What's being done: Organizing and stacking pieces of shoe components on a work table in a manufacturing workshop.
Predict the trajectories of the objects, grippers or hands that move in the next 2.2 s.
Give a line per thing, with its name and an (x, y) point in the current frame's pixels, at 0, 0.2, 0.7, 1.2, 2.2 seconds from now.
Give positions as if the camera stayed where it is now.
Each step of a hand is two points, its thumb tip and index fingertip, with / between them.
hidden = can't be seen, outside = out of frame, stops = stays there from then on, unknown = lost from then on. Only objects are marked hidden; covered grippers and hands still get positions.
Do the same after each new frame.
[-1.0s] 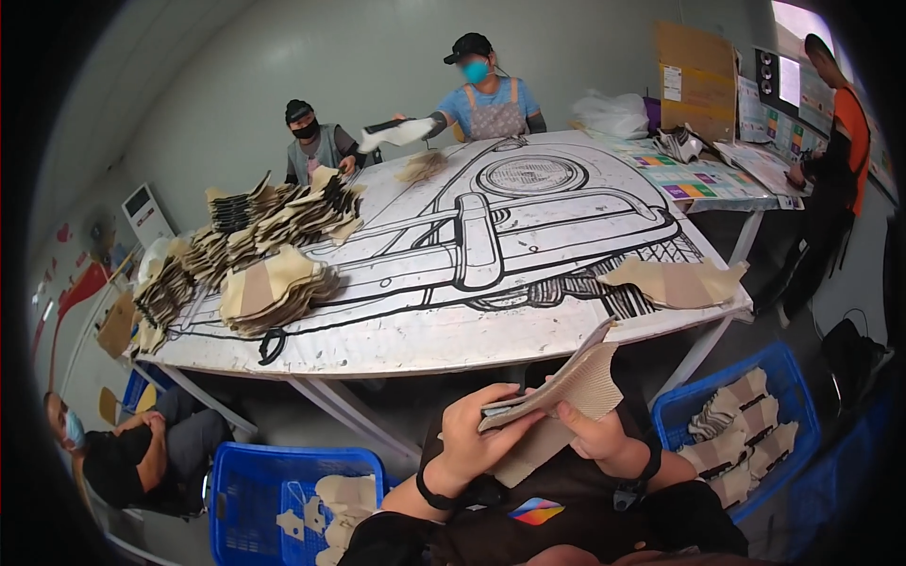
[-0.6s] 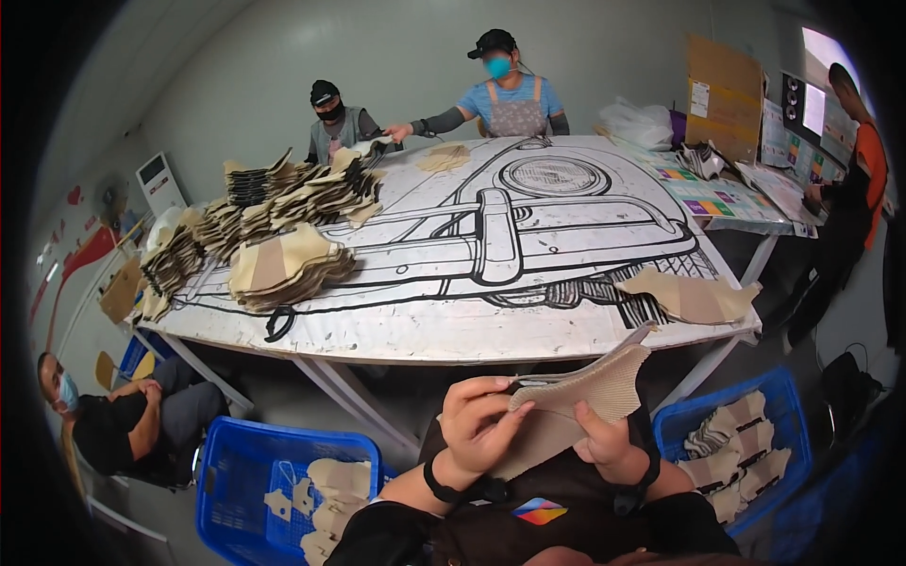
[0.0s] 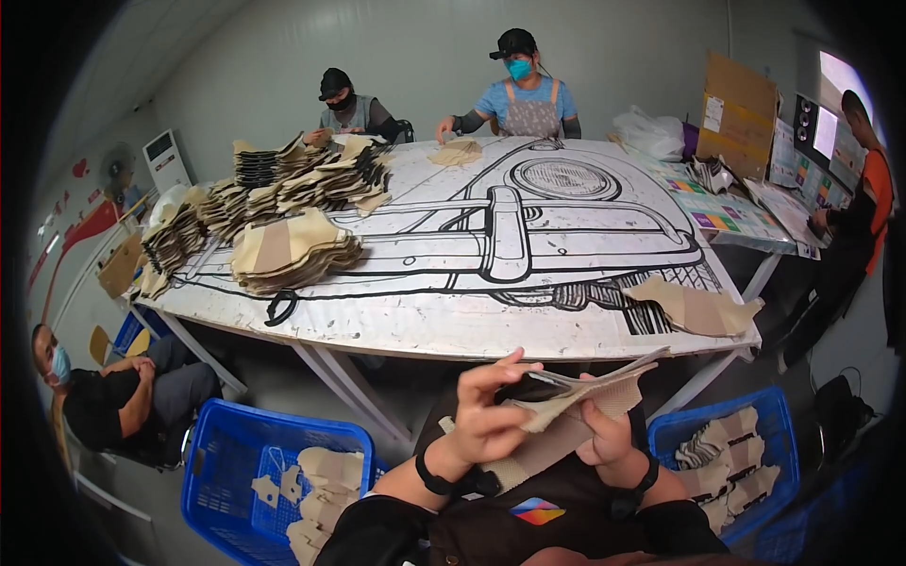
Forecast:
beige mesh shoe upper: (566, 413) (565, 422) (554, 429) (512, 371) (692, 302)
left hand: (537, 411)/(534, 413) (525, 394)/(510, 374) (538, 421)/(532, 404) (476, 361)/(479, 334) (454, 341)/(433, 301)
right hand: (582, 403)/(576, 375) (575, 420)/(570, 391) (586, 428)/(581, 411) (588, 430)/(573, 433) (699, 327)/(697, 298)

